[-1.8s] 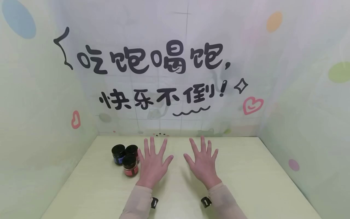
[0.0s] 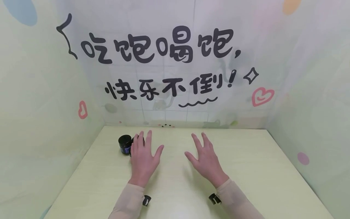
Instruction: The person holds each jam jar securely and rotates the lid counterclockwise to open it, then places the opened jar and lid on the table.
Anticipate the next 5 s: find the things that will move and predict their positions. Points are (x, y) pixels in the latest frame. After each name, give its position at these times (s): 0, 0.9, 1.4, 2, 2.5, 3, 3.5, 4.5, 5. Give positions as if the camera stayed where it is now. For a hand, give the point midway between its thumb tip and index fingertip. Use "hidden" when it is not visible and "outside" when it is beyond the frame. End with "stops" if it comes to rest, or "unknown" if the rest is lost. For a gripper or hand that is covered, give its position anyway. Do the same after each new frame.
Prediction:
glass jam jar with red label: (137, 157) (137, 157) (137, 157) (137, 157) (135, 156) (135, 156) (135, 157) (144, 156) (148, 157)
black jar lid with white inside: (136, 150) (136, 150) (136, 150) (136, 150) (135, 149) (135, 151) (135, 151) (145, 150) (152, 149)
left hand: (152, 138) (142, 143) (137, 146) (134, 150) (133, 153) (135, 155) (135, 156) (143, 155) (148, 155)
right hand: (184, 143) (181, 149) (177, 152) (173, 158) (168, 162) (166, 164) (164, 162) (166, 156) (167, 153)

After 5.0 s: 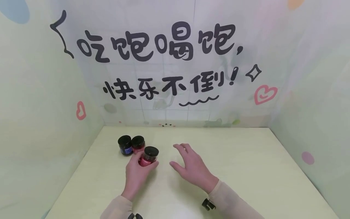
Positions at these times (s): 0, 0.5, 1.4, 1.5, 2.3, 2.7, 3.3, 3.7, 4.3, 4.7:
glass jam jar with red label: (148, 159) (153, 160) (165, 164) (165, 164) (171, 170) (173, 172) (173, 173) stops
black jar lid with white inside: (151, 151) (156, 154) (171, 157) (171, 158) (176, 163) (180, 164) (180, 165) stops
left hand: (148, 156) (152, 159) (165, 164) (166, 164) (170, 169) (173, 172) (174, 173) stops
right hand: (167, 154) (167, 152) (171, 151) (171, 151) (169, 160) (170, 162) (170, 162) (170, 164) stops

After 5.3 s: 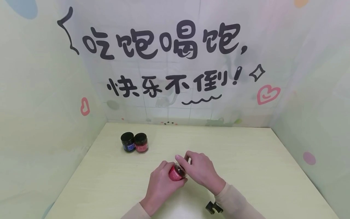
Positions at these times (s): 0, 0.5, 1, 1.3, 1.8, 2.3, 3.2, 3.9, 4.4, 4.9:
right hand: (176, 162) (175, 163) (175, 164) (174, 164) (173, 165) (174, 165) (172, 163) (175, 163) (174, 166) (173, 169)

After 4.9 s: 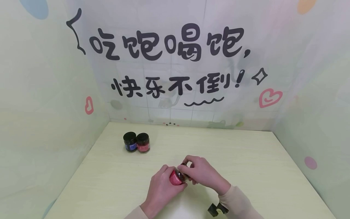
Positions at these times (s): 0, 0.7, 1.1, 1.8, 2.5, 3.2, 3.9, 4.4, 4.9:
glass jam jar with red label: (178, 176) (179, 177) (179, 177) (178, 177) (177, 176) (176, 174) (173, 168) (170, 161) (169, 158)
black jar lid with white inside: (186, 168) (187, 169) (187, 169) (186, 169) (187, 169) (188, 167) (196, 168) (203, 169) (210, 171)
left hand: (177, 178) (178, 179) (178, 179) (176, 178) (176, 178) (174, 176) (171, 170) (169, 163) (167, 159)
right hand: (175, 169) (175, 168) (175, 168) (174, 168) (174, 167) (176, 165) (185, 166) (195, 168) (202, 172)

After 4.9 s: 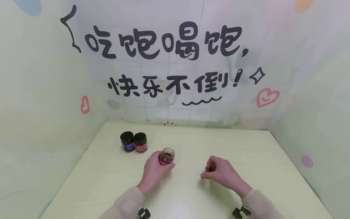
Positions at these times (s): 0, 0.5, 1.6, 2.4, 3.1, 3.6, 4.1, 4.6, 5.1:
glass jam jar with red label: (166, 158) (165, 155) (162, 147) (163, 143) stops
black jar lid with white inside: (208, 170) (218, 174) (240, 176) (256, 178) (263, 178) (266, 179) (267, 178) (267, 180) (267, 181)
left hand: (165, 159) (164, 157) (161, 148) (162, 145) (162, 143) stops
right hand: (200, 172) (212, 176) (231, 173) (247, 177) (254, 177) (257, 179) stops

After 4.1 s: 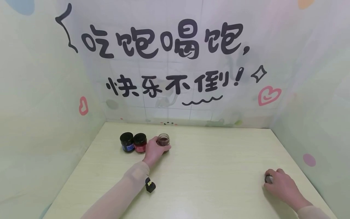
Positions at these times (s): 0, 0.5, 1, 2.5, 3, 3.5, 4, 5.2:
left hand: (162, 143) (162, 143) (162, 143) (157, 132) (153, 137) (148, 139) (142, 141) (126, 139)
right hand: (261, 179) (261, 179) (262, 179) (242, 165) (231, 163) (222, 162) (216, 163) (207, 169)

